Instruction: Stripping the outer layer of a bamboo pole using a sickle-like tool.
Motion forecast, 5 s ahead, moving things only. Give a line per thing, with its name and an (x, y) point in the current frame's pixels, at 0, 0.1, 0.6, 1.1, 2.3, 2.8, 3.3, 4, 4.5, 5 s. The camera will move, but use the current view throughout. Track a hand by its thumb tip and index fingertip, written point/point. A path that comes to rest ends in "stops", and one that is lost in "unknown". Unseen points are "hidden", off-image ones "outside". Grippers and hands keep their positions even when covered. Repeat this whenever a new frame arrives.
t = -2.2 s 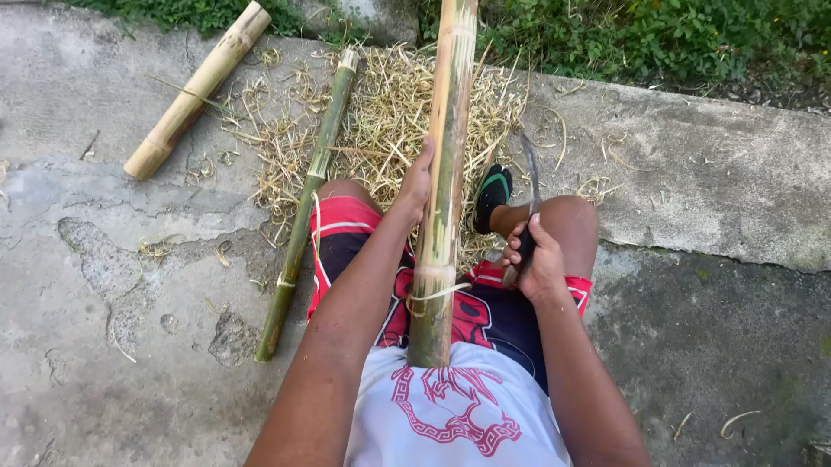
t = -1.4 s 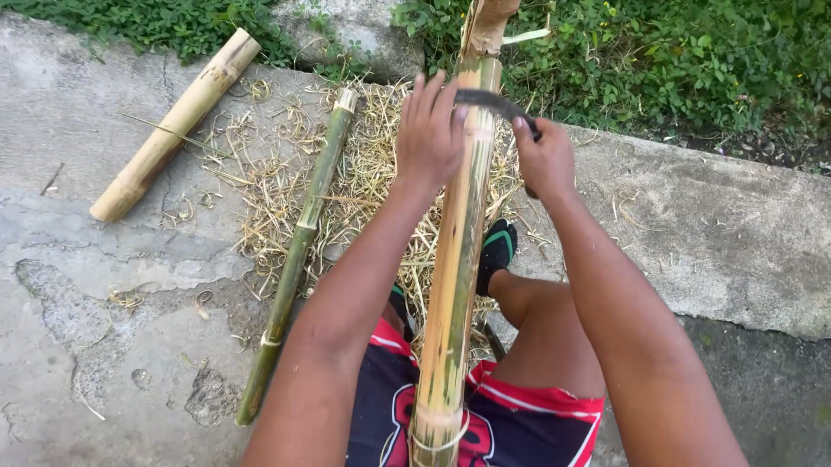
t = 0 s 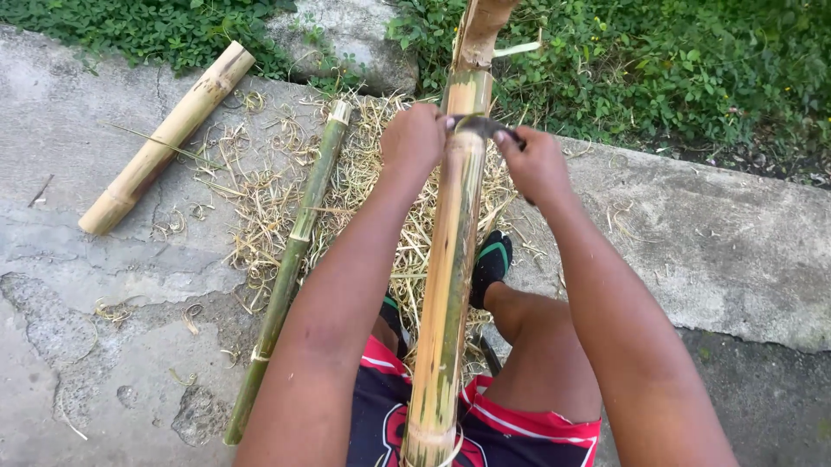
curved sickle with dark handle: (495, 128) (497, 101) (496, 93) (494, 154) (468, 384) (469, 272) (472, 297) (461, 362) (482, 144) (481, 90)
left hand: (450, 120)/(442, 130) (451, 90)/(448, 104) (453, 81)/(451, 82) (455, 146)/(444, 152) (425, 381)/(412, 388) (429, 262)/(418, 266) (431, 285)/(419, 288) (405, 364)/(391, 371) (445, 131)/(433, 138) (441, 74)/(434, 76)
right hand: (498, 136)/(506, 158) (500, 110)/(507, 131) (502, 95)/(514, 107) (500, 165)/(505, 181) (475, 390)/(487, 394) (480, 284)/(487, 291) (478, 307)/(492, 317) (465, 371)/(475, 370) (490, 153)/(492, 173) (490, 97)/(491, 111)

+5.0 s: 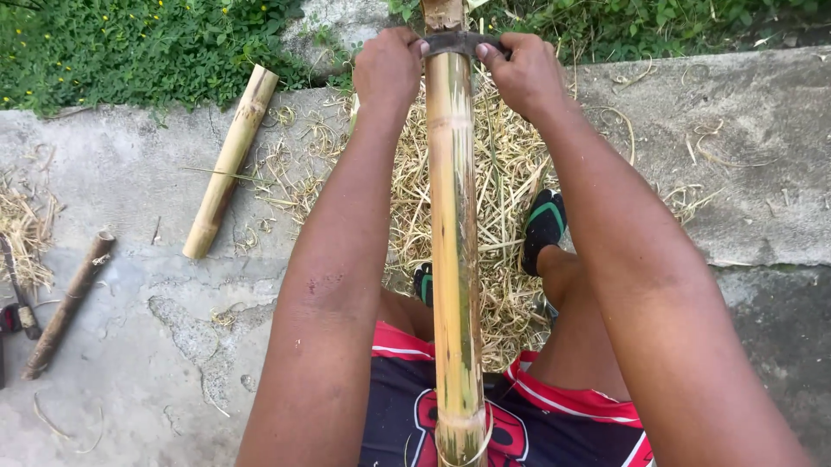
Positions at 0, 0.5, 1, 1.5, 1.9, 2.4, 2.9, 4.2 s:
curved sickle with dark handle: (471, 43) (478, 90) (481, 154) (490, 249) (490, 380) (483, 283) (463, 82) (472, 152)
left hand: (419, 39)/(415, 42) (425, 86)/(418, 97) (435, 149)/(425, 154) (442, 247)/(431, 250) (436, 386)/(430, 385) (431, 284)/(424, 293) (415, 74)/(409, 76) (423, 145)/(417, 151)
right hand: (482, 49)/(491, 64) (485, 98)/(492, 113) (489, 162)/(493, 169) (498, 257)/(509, 265) (496, 382)/(508, 379) (494, 287)/(507, 295) (473, 91)/(483, 112) (481, 160)/(483, 172)

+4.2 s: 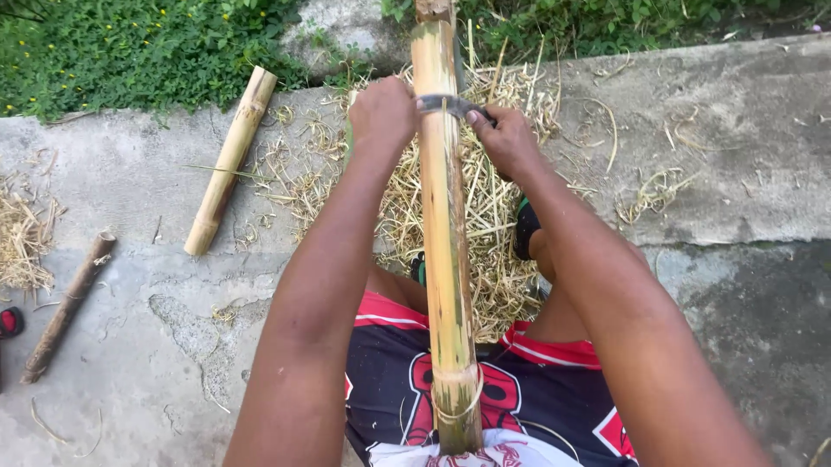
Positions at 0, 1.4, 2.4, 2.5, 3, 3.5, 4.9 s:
long thick partly peeled bamboo pole: (445, 227) (445, 227) (469, 225) (469, 220) (495, 221) stops
curved sickle with dark handle: (462, 108) (477, 421) (596, 258) (582, 244) (473, 96) (441, 12) (455, 8)
left hand: (416, 103)/(411, 110) (434, 458)/(428, 453) (443, 258)/(475, 272) (440, 255)/(475, 267) (424, 95)/(405, 69) (397, 25)/(406, 31) (406, 17)/(415, 32)
right hand: (470, 114)/(474, 129) (487, 425)/(502, 415) (605, 278)/(585, 295) (590, 262)/(574, 280) (490, 107)/(503, 130) (445, 16)/(479, 26) (466, 13)/(490, 28)

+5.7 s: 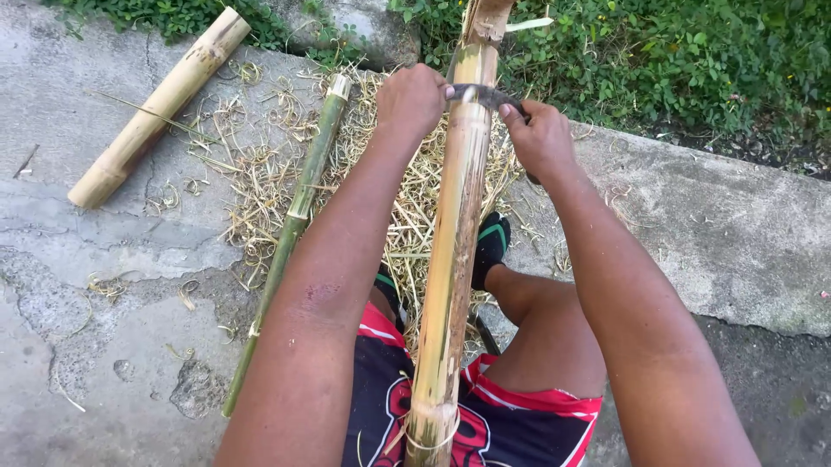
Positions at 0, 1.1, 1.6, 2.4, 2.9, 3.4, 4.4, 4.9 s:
curved sickle with dark handle: (495, 99) (487, 199) (484, 279) (467, 371) (488, 168) (486, 264) (454, 368) (491, 163)
left hand: (452, 88)/(444, 98) (444, 183)/(440, 194) (439, 268)/(436, 271) (411, 371)/(406, 378) (444, 151)/(435, 163) (433, 250)/(434, 259) (390, 361)/(391, 366) (443, 156)/(445, 156)
right hand: (504, 108)/(513, 125) (496, 210)/(505, 222) (494, 289)/(509, 302) (478, 376)/(493, 381) (497, 176)/(508, 191) (496, 274)/(507, 288) (463, 378)/(476, 380) (502, 180)/(508, 199)

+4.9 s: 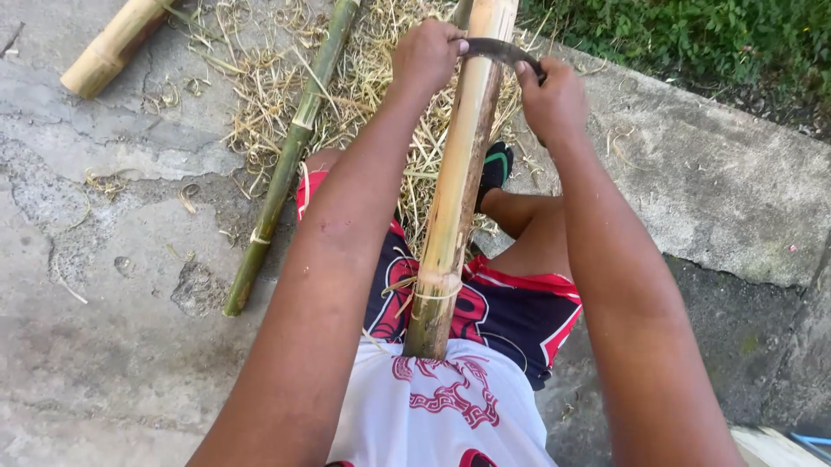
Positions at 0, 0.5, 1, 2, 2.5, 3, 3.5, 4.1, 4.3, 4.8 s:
curved sickle with dark handle: (512, 54) (469, 244) (485, 142) outside (497, 39) outside (503, 2) (492, 76) (480, 135) (453, 281)
left hand: (463, 45)/(465, 48) (416, 238)/(413, 242) (440, 130)/(435, 131) outside (452, 6)/(433, 26) outside outside (457, 52)/(447, 56) (448, 116)/(436, 121) (410, 270)/(400, 276)
right hand: (521, 70)/(525, 93) (478, 251)/(492, 258) (493, 152)/(494, 160) outside/(521, 1) (505, 52)/(499, 74) outside/(513, 13) (514, 6)/(506, 30) (498, 84)/(495, 100) (488, 148)/(488, 157) (462, 283)/(473, 288)

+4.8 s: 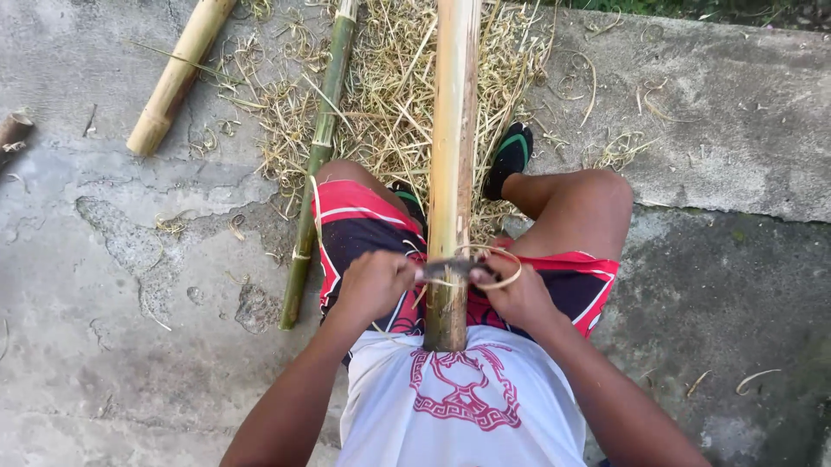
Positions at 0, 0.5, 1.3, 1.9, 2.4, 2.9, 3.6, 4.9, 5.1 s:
curved sickle with dark handle: (465, 269) (479, 92) (473, 114) (467, 252) (476, 151) outside (488, 53) (569, 162) (552, 171)
left hand: (417, 263)/(411, 271) (430, 82)/(429, 91) (433, 107)/(426, 113) (417, 247)/(419, 248) (438, 139)/(429, 149) outside (450, 39)/(435, 50) (485, 211)/(440, 174) (489, 212)/(453, 175)
right hand: (475, 270)/(491, 273) (491, 100)/(494, 116) (484, 121)/(495, 135) (480, 253)/(498, 261) (482, 159)/(486, 169) (496, 7)/(495, 30) (494, 61)/(497, 81) (583, 181)/(555, 193) (576, 188)/(541, 206)

